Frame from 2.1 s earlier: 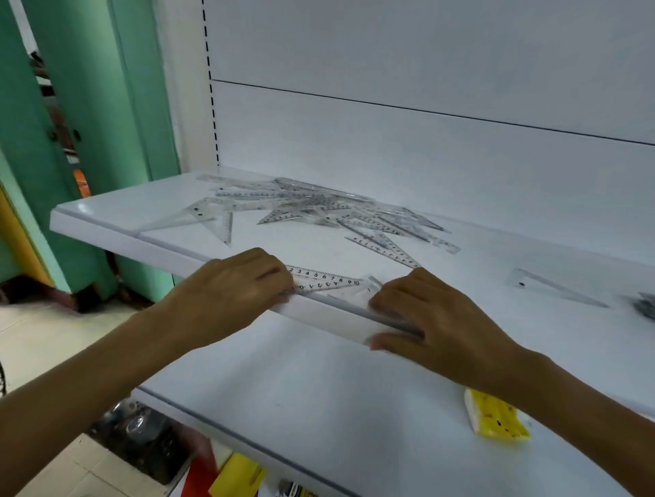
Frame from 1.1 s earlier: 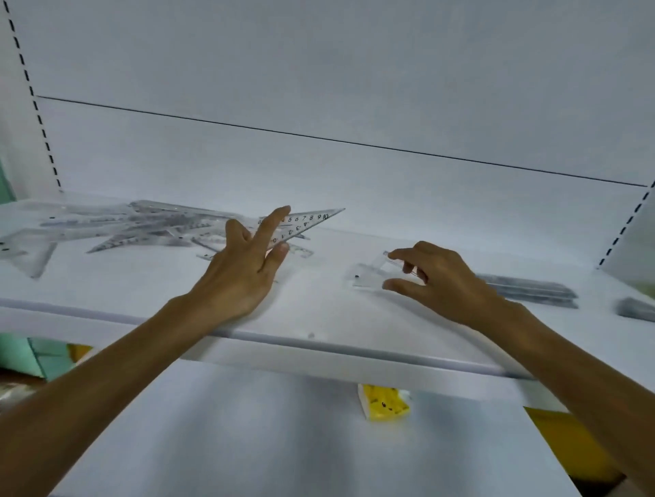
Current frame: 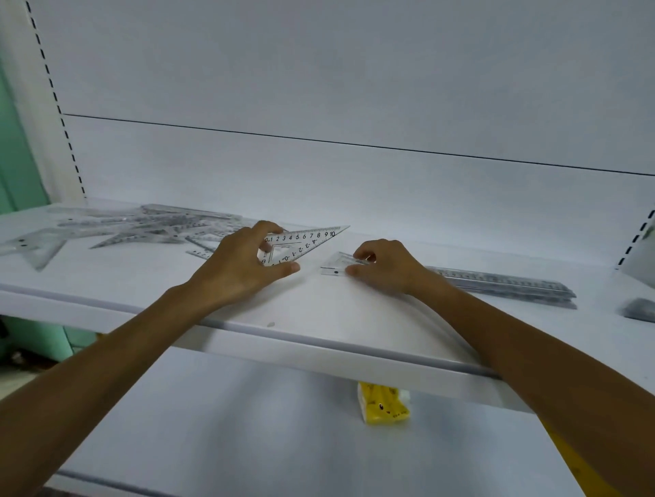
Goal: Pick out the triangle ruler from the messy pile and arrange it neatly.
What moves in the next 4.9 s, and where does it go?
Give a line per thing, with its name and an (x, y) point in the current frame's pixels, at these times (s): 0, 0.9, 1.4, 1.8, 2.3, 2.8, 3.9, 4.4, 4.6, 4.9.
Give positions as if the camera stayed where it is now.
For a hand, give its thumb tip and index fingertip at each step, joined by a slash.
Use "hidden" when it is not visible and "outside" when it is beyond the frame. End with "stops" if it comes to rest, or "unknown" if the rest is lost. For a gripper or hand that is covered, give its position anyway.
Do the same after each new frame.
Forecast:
long clear triangle ruler with black numbers: (293, 243) (360, 253) (361, 269) (349, 268) stops
long clear triangle ruler with faint markings: (346, 263) (369, 271) hidden hidden hidden hidden hidden hidden hidden hidden
long clear triangle ruler with a dot: hidden hidden hidden hidden hidden hidden outside outside outside (7, 251)
long clear triangle ruler with a dot: (43, 252) hidden hidden hidden hidden hidden (22, 251) outside (16, 266) (58, 240)
left hand: (298, 264)/(286, 232) (363, 269)/(347, 242) (361, 274)/(351, 248) (327, 257)/(312, 242) (1, 324)/outside outside outside outside outside outside/(13, 245)
right hand: (347, 267)/(353, 260) (380, 333)/(381, 334) (383, 335)/(382, 333) (350, 298)/(335, 258) (42, 269)/(36, 229) outside (30, 255)/(39, 250) outside/(13, 277) (44, 275)/(28, 242) (66, 249)/(78, 228)

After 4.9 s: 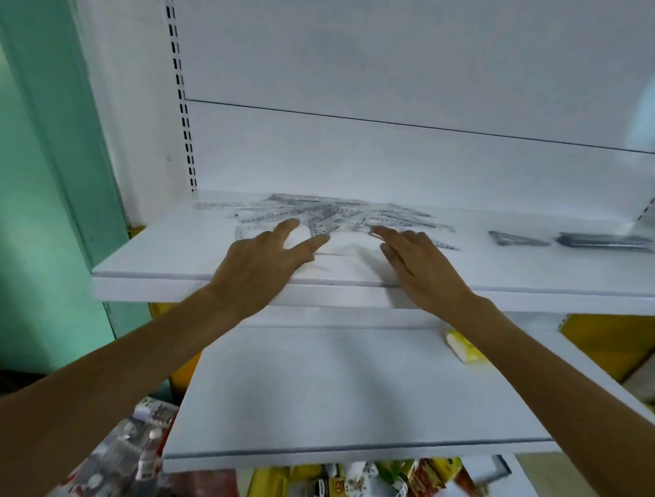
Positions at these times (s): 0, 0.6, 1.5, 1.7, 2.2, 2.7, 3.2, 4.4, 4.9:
long clear triangle ruler with a dot: (312, 249) (546, 250) (552, 245) (530, 247) (513, 253) (521, 222) (528, 233) (515, 239) (515, 239)
long clear triangle ruler with a dot: (370, 235) (601, 242) (559, 222) (526, 226) (511, 236) (550, 235) hidden hidden hidden
left hand: (294, 260)/(311, 243) (525, 245)/(544, 233) (584, 255)/(543, 232) (562, 259)/(517, 236) (526, 263)/(505, 240) (531, 229)/(510, 220) (542, 239)/(518, 225) (508, 236)/(500, 228) (359, 229)/(355, 220)
right hand: (384, 242)/(371, 223) (606, 249)/(594, 226) (556, 233)/(553, 207) (528, 233)/(522, 210) (516, 243)/(507, 232) (583, 264)/(568, 242) (595, 274)/(572, 268) (585, 270)/(566, 260) (453, 226)/(445, 220)

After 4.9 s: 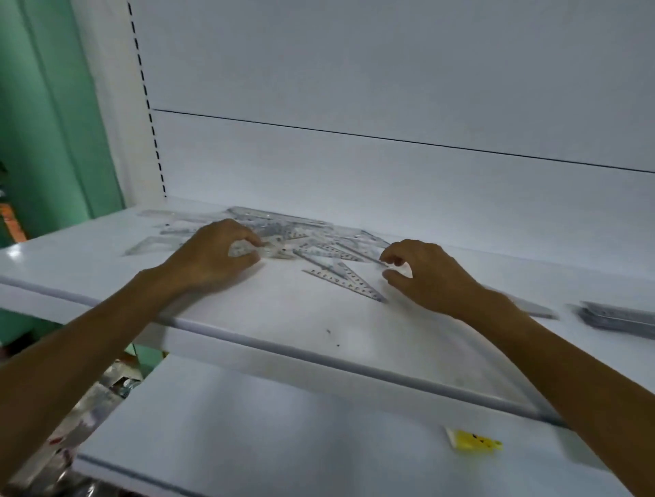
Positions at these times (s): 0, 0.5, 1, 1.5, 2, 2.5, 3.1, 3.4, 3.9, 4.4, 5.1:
small isosceles triangle ruler with black numbers: hidden (302, 240) (302, 240) (295, 233) (343, 224) (512, 260) outside outside outside outside outside
small clear isosceles triangle ruler with a dot: hidden hidden hidden (257, 245) (291, 232) (425, 264) outside outside outside outside outside
left hand: (260, 257)/(262, 245) (233, 249)/(235, 245) (244, 253)/(252, 228) (243, 238)/(259, 236) (264, 244)/(279, 221) (392, 263)/(408, 242) outside outside outside outside outside
right hand: (383, 269)/(380, 259) (343, 249)/(345, 248) (306, 239)/(310, 221) (296, 239)/(296, 219) (358, 226)/(346, 197) (503, 273)/(528, 247) outside outside outside outside outside

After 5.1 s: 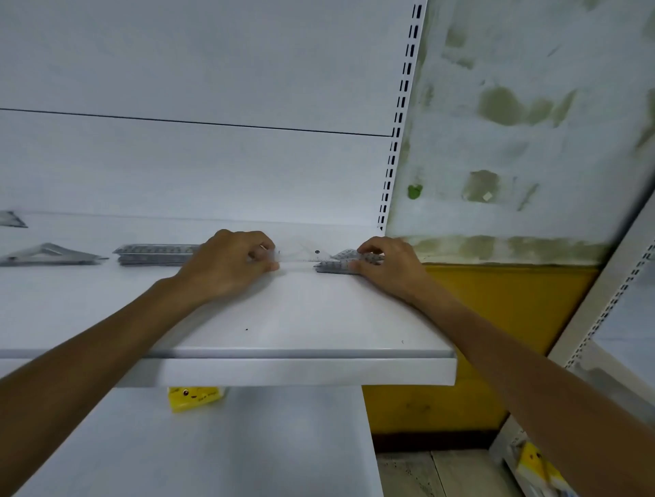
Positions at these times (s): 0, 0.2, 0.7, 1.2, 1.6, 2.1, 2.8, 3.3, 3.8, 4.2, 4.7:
small clear isosceles triangle ruler with a dot: (301, 251) (306, 246) (346, 253) (358, 260) (358, 261) hidden hidden hidden hidden hidden hidden
left hand: (278, 261)/(275, 251) (285, 256)/(281, 246) (322, 256)/(318, 245) (343, 262)/(334, 253) (341, 262)/(332, 247) (182, 254)/(191, 245) outside outside outside outside outside
right hand: (347, 262)/(355, 252) (348, 263)/(357, 255) (349, 314)/(350, 310) (357, 315)/(354, 320) (357, 318)/(352, 312) (248, 213)/(236, 198) outside outside outside outside outside

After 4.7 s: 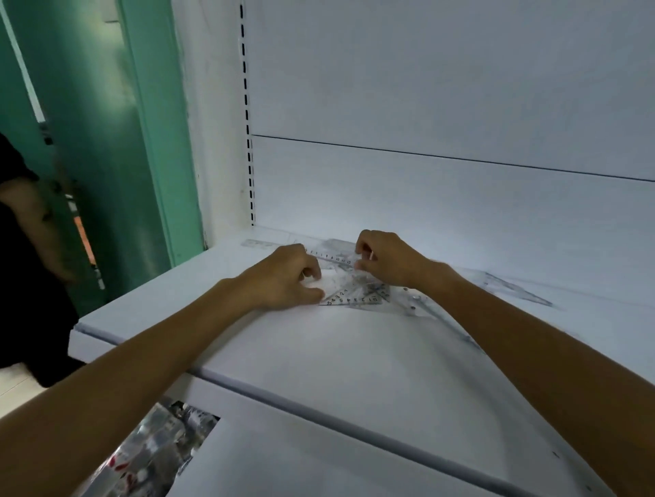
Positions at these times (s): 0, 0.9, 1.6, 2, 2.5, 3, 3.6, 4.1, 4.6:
clear straight ruler with black markings: (338, 258) outside hidden hidden hidden hidden hidden hidden hidden
clear straight stencil ruler: (333, 277) (450, 268) outside outside outside outside outside outside outside
left hand: (324, 292)/(319, 279) (425, 294)/(424, 269) outside outside outside outside outside outside outside
right hand: (355, 261)/(358, 253) (602, 281)/(581, 263) outside outside outside outside outside outside outside

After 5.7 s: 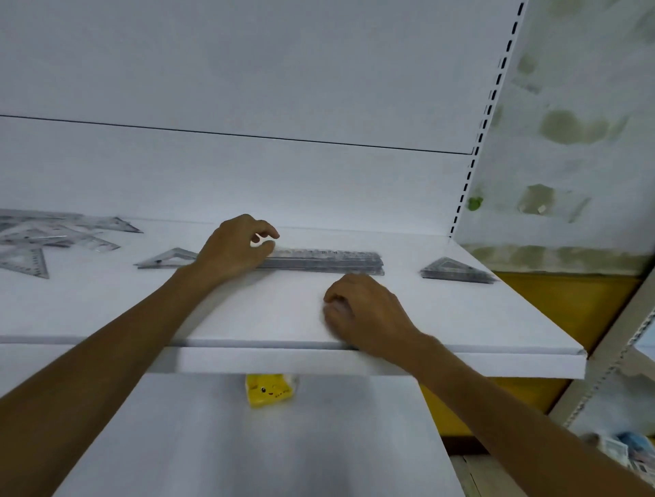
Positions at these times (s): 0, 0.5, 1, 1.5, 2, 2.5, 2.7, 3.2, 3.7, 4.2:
small isosceles triangle ruler with black numbers: hidden hidden hidden outside outside outside outside outside outside (65, 232)
left hand: (272, 241)/(278, 237) (40, 308)/(54, 291) outside outside outside outside outside outside outside outside
right hand: (327, 299)/(324, 295) (134, 249)/(129, 230) outside (1, 232)/(7, 220) outside outside outside outside outside (42, 244)/(68, 208)

